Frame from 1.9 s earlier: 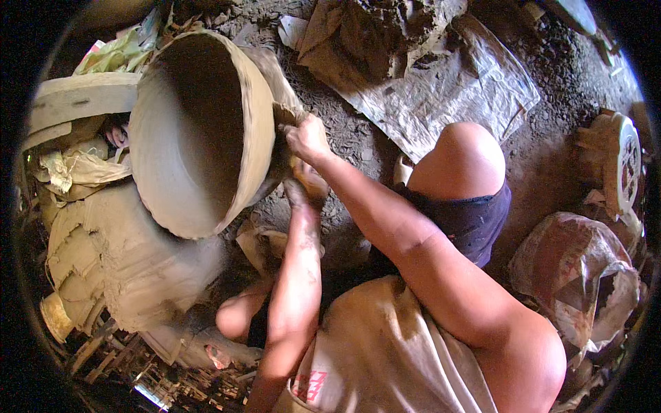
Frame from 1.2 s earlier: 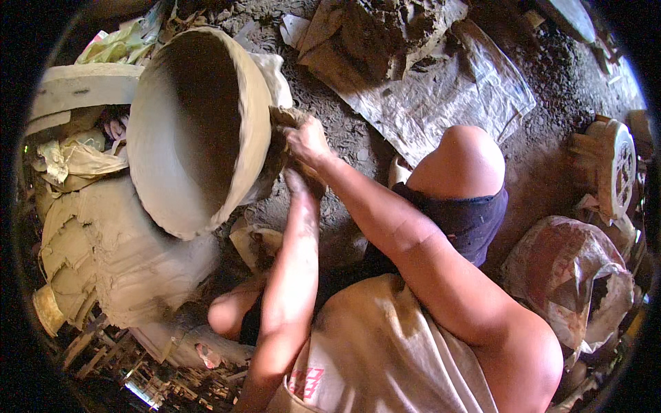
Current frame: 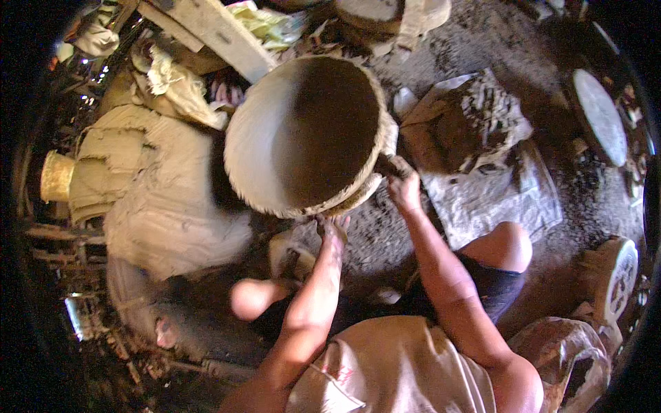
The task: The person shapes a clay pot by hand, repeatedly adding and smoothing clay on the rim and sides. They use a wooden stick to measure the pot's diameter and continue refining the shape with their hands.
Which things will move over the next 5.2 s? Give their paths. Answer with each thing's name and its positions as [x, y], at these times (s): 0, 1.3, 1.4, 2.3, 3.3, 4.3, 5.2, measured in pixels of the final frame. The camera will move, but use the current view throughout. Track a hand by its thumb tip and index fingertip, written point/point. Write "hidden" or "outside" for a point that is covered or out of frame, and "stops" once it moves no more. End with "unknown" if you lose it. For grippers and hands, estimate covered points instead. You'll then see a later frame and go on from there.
muddy smoothing rag: [388, 166] [411, 115] [443, 105] [438, 139] hidden hidden hidden
thin blue string: hidden hidden hidden hidden [109, 174] [300, 241] [274, 221]
left hand: [315, 210]/[327, 208] [318, 196]/[326, 192] [324, 197]/[330, 193] [248, 220]/[249, 218] [110, 205]/[111, 187] [296, 237]/[296, 237] [282, 224]/[282, 219]
right hand: [389, 174]/[382, 159] [410, 134]/[414, 105] [452, 119]/[450, 97] [450, 156]/[437, 135] [247, 217]/[207, 180] [416, 162]/[418, 157] [389, 117]/[392, 120]

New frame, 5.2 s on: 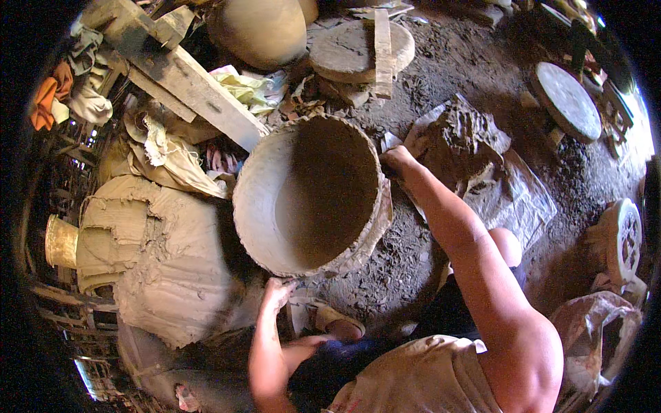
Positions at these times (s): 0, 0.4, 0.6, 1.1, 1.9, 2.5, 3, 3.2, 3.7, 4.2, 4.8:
wide wet clay pot: [308, 196] [308, 196] [308, 196] [308, 196] [309, 195] [310, 197] [317, 202] [309, 198] [312, 198] [312, 198] [325, 199]
plastic-covered pottery turntable: [378, 227] [378, 227] [378, 227] [378, 227] [363, 237] [359, 247] [365, 244] [363, 244] [366, 248] [363, 245] [430, 222]
thin blue string: [289, 280] hidden hidden hidden hidden hidden hidden hidden hidden [377, 202] [386, 204]
left hand: [297, 282]/[296, 278] [315, 289]/[313, 281] [325, 294]/[323, 291] [359, 300]/[362, 299] [339, 270]/[342, 261] [307, 261]/[318, 257] [335, 278]/[352, 278] [291, 280]/[310, 277] [312, 272]/[332, 265] [307, 261]/[317, 259] [350, 246]/[351, 236]
right hand: [378, 163]/[382, 166] [362, 136]/[364, 135] [359, 121]/[358, 121] [376, 214]/[378, 207] [378, 225]/[375, 209] [380, 225]/[377, 206] [375, 229]/[373, 211] [380, 229]/[377, 209] [377, 230]/[377, 212] [377, 219]/[375, 206] [383, 213]/[383, 203]

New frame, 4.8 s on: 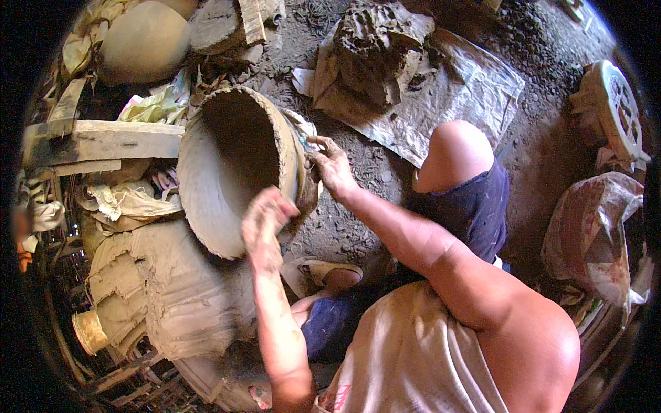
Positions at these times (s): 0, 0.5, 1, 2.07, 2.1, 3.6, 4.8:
thin blue string: [305, 145] [301, 171] [302, 172] [296, 147] [296, 147] hidden hidden
left hand: [273, 208]/[276, 195] [285, 168]/[292, 167] [285, 166]/[290, 166] [283, 165]/[293, 166] [283, 164]/[293, 164] [267, 160]/[281, 158] [288, 164]/[297, 163]
right hand: [311, 154]/[307, 143] [310, 183]/[305, 176] [311, 188]/[310, 177] [310, 188]/[302, 173] [310, 197]/[301, 182] [305, 232]/[300, 220] [314, 221]/[302, 199]

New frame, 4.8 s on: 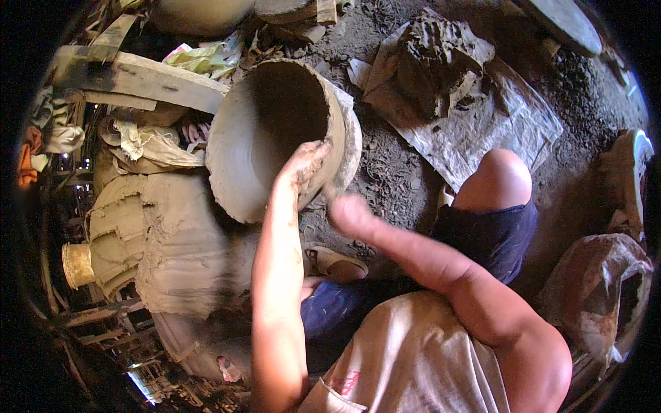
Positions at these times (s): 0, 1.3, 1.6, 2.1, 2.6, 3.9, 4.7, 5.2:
plastic-covered pottery turntable: [350, 145] [350, 145] [350, 145] [346, 181] [351, 168] [354, 166] hidden hidden
flat wooden measuring stick: [326, 10] [326, 10] [326, 10] [326, 10] [326, 10] [326, 10] outside [247, 124]
left hand: [331, 147]/[338, 148] [193, 194]/[204, 181] [207, 224]/[218, 217] [233, 200]/[254, 198] [218, 208]/[242, 195] [200, 225]/[212, 218] [213, 203]/[234, 190] [211, 205]/[236, 198]
right hand: [338, 208]/[332, 185] [341, 224]/[331, 205] [366, 150]/[369, 137] [355, 160]/[356, 140] [328, 217]/[323, 202] [449, 118]/[448, 105] [340, 11]/[339, 15] [402, 183]/[396, 162]

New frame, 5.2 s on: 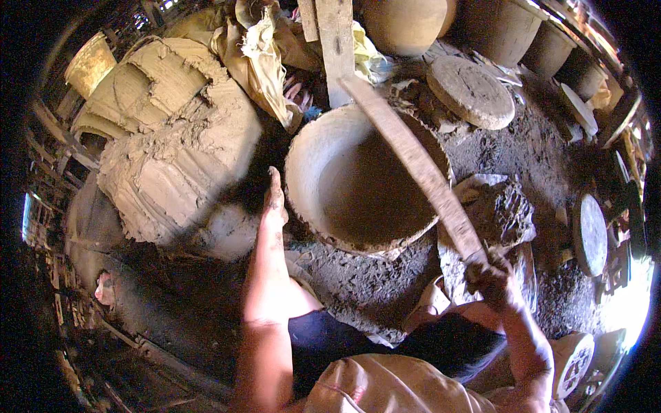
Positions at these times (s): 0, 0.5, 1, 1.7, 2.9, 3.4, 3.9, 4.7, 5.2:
flat wooden measuring stick: [418, 165] [383, 197] [385, 194] [387, 199] [384, 196] [385, 195] [386, 196] [491, 100] [483, 95]
left hand: [270, 167]/[281, 179] [274, 165]/[289, 171] [273, 163]/[288, 171] [273, 162]/[286, 171] [274, 165]/[289, 173] [274, 164]/[289, 173] [272, 166]/[288, 173] [264, 165]/[274, 176] [257, 172]/[252, 171]
right hand: [466, 288]/[463, 272] [420, 291]/[412, 286] [419, 284]/[409, 280] [416, 281]/[406, 279] [413, 286]/[405, 278] [416, 284]/[405, 280] [410, 286]/[402, 281] [493, 145]/[487, 150] [503, 155]/[511, 151]

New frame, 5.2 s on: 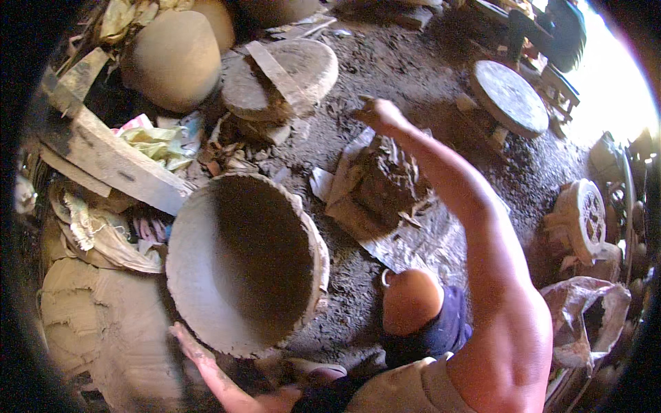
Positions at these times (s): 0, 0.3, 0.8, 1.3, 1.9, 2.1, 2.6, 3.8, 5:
handful of wet clay: hidden [408, 153] [404, 180] [373, 256] [364, 256] [361, 250] [362, 273] [356, 256] [184, 349]
left hand: [174, 328]/[175, 321] [160, 328]/[151, 315] [302, 280]/[288, 246] [369, 240]/[367, 233] [348, 250]/[357, 244] [341, 237]/[353, 235] [347, 260]/[359, 258] [327, 248]/[342, 239] [180, 328]/[177, 324]
right hand: [351, 115]/[359, 99] [408, 170]/[408, 155] [402, 186]/[407, 182] [407, 207]/[407, 185] [415, 203]/[418, 198] [427, 190]/[429, 175] [435, 169]/[439, 141] [461, 166]/[466, 166] [380, 144]/[390, 124]

